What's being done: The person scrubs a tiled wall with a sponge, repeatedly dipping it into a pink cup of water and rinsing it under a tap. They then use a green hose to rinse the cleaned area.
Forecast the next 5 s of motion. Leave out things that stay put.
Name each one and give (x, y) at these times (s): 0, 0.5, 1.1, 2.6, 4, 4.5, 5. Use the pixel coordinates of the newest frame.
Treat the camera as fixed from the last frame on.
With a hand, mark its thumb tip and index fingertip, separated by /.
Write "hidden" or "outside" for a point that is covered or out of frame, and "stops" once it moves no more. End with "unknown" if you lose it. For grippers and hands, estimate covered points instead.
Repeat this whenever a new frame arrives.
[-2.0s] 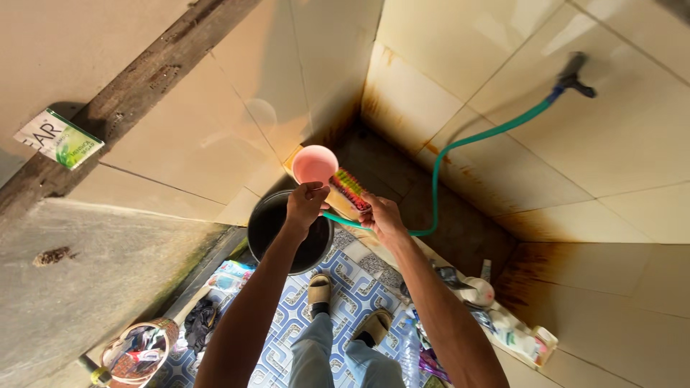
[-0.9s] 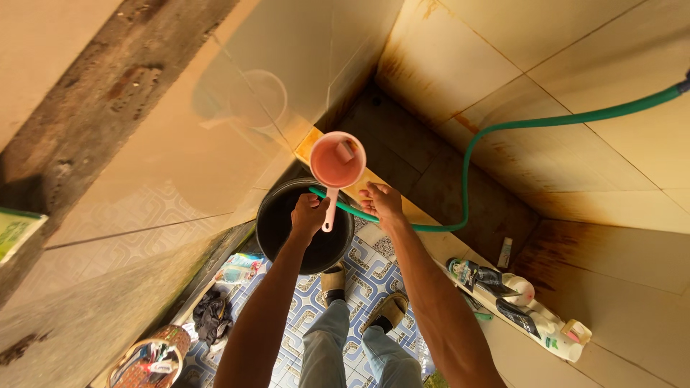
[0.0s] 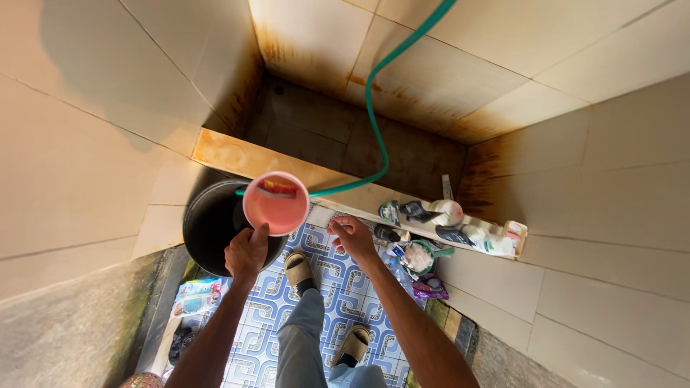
pink water dipper: (276, 204) (335, 303) (322, 328) (303, 280) (293, 271) stops
red and yellow scrub brush: (277, 189) (332, 293) (317, 320) (303, 274) (287, 272) stops
left hand: (267, 225)/(259, 242) (317, 320)/(307, 324) (310, 350)/(303, 359) (312, 296)/(307, 285) (487, 275)/(496, 251) (473, 241)/(489, 239) (476, 251)/(491, 240)
right hand: (332, 223)/(334, 222) (359, 309)/(360, 301) (343, 328)/(340, 336) (338, 295)/(341, 288) (495, 275)/(505, 269) (481, 249)/(489, 242) (498, 241)/(498, 236)

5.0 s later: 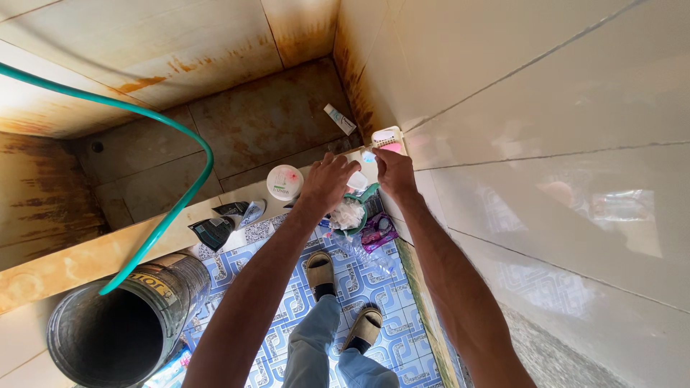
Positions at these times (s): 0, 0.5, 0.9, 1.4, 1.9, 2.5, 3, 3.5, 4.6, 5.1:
white shampoo bottle: (358, 180) (373, 168) (384, 165) (375, 170) stops
small white round-capped bottle: (309, 185) (309, 185) (309, 185) (308, 188) (307, 190) (326, 166) (342, 159) (341, 157) (349, 160) (349, 160)
black bottle: (296, 200) (296, 200) (296, 200) hidden hidden hidden hidden (354, 181) (360, 175) (360, 175)
left hand: (349, 191)/(357, 167) (372, 184)/(369, 154) (381, 178)/(378, 151) (329, 177)/(327, 151) (282, 209)/(290, 192) (294, 208)/(297, 201) (311, 205)/(315, 195) (340, 186)/(345, 176) (259, 225)/(238, 199) (259, 226)/(235, 199)
right hand: (376, 156)/(374, 150) (389, 156)/(385, 136) (401, 160)/(400, 140) (386, 164)/(389, 142) (313, 200)/(296, 179) (333, 176)/(328, 152) (349, 170)/(342, 142) (364, 167)/(355, 137) (285, 198)/(270, 162) (303, 196)/(282, 172)

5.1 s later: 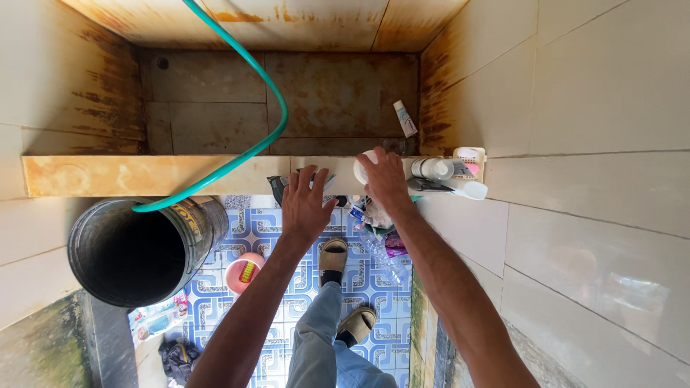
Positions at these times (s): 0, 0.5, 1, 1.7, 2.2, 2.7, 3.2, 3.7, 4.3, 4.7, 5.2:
white jar with round lid: (367, 167) (383, 168) (399, 169) stops
blue-grey squeeze tube: (328, 181) (328, 181) (331, 184) (371, 169) (372, 169) (376, 175) (379, 181) stops
dark squeeze tube: (309, 175) (309, 175) (315, 183) (370, 185) (377, 184) (374, 179) (371, 173) stops
black and green refill pouch: (276, 189) (276, 189) (276, 189) (276, 189) (276, 189) (276, 189) (289, 199) (341, 182) (351, 183) stops
left hand: (334, 204)/(325, 171) (301, 200)/(300, 172) (303, 182)/(308, 178) (365, 197)/(366, 193) (377, 197)/(377, 183) (320, 197)/(319, 185) (270, 197)/(284, 190) (323, 184)/(341, 180) (331, 192)/(344, 190) (326, 237)/(326, 230) (296, 318)/(293, 308)
right hand: (369, 187)/(360, 156) (362, 183)/(363, 151) (347, 191)/(341, 187) (385, 171)/(384, 167) (389, 175)/(386, 166) (337, 187)/(339, 173) (293, 202)/(303, 200) (337, 190)/(345, 190) (347, 199)/(356, 195) (352, 239)/(362, 235) (340, 325)/(345, 318)

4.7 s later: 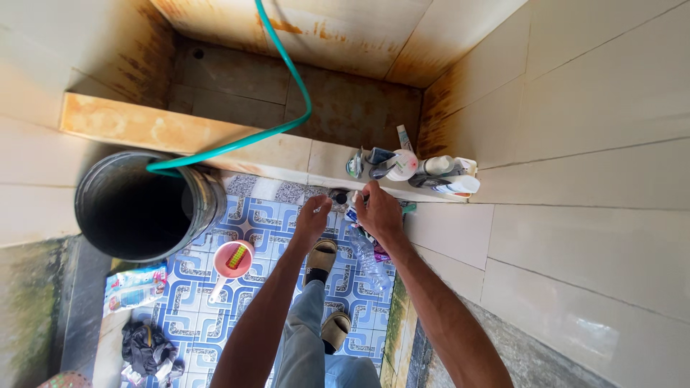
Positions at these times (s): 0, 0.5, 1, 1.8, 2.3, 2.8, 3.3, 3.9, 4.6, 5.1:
green hose: (304, 92) (304, 92) (304, 92) (304, 92) (295, 75) (287, 98) (267, 89) (235, 66) (261, 56) (270, 61)
left hand: (327, 202)/(325, 200) (287, 271)/(283, 265) (176, 331)/(161, 320) (119, 248)/(110, 243) (200, 195)/(190, 190) (187, 172)/(206, 174) (171, 164)/(175, 165) (205, 157)/(197, 144) outside outside
right hand: (357, 196)/(366, 193) (331, 277)/(337, 271) (253, 308)/(254, 288) (193, 196)/(200, 173) (237, 153)/(230, 137) (244, 154)/(236, 145) (209, 156)/(226, 153) (121, 41)/(125, 59) (172, 34)/(174, 58) outside

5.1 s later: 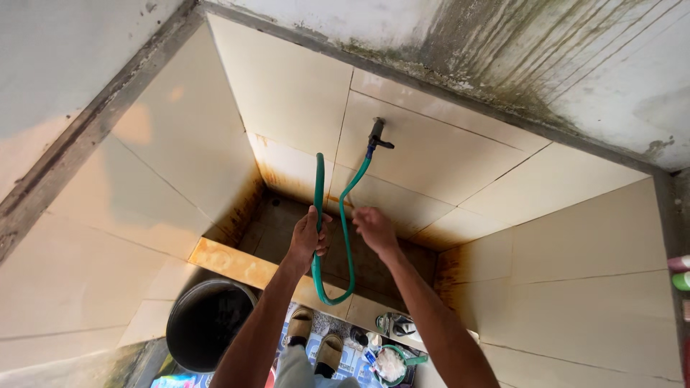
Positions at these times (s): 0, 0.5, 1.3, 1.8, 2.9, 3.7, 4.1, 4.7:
green hose: (349, 259) (330, 239) (328, 237) (333, 216) (357, 222) (357, 228) (412, 227) (413, 211)
left hand: (311, 209)/(328, 224) (313, 202)/(328, 217) (322, 201)/(335, 218) (346, 225)/(356, 240) (354, 133)/(358, 130) (404, 142)/(401, 127) (429, 152)/(447, 132) (415, 140)/(437, 128)
right hand: (355, 215)/(357, 213) (381, 158)/(383, 146) (380, 160)/(384, 151) (360, 155)/(344, 165) (379, 123)/(376, 135) (443, 127)/(435, 137) (495, 140)/(486, 151) (460, 129)/(454, 141)

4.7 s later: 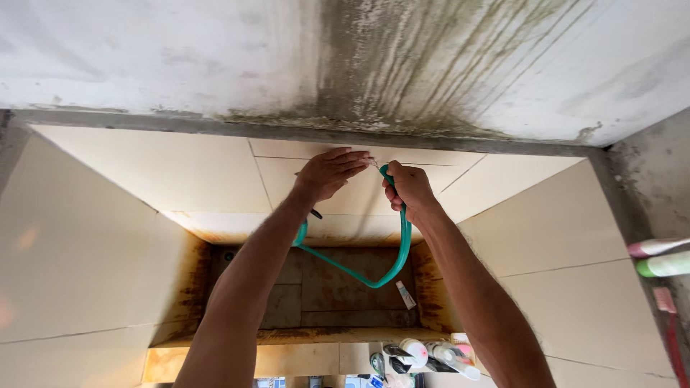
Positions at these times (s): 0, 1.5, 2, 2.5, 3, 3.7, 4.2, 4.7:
green hose: (368, 282) (310, 319) (256, 309) (215, 290) (247, 288) (350, 293) (383, 274) (414, 270)
left hand: (347, 180)/(366, 161) (289, 176)/(259, 174) (207, 142)/(161, 139) (196, 136)/(150, 136) (232, 144)/(212, 167) (355, 160)/(346, 165) (430, 173)/(422, 160) (432, 177)/(421, 157)
right hand: (390, 168)/(387, 185) (318, 206)/(315, 222) (260, 155)/(258, 170) (202, 143)/(203, 159) (265, 154)/(263, 167) (387, 162)/(383, 173) (463, 160)/(455, 174) (517, 164)/(510, 174)

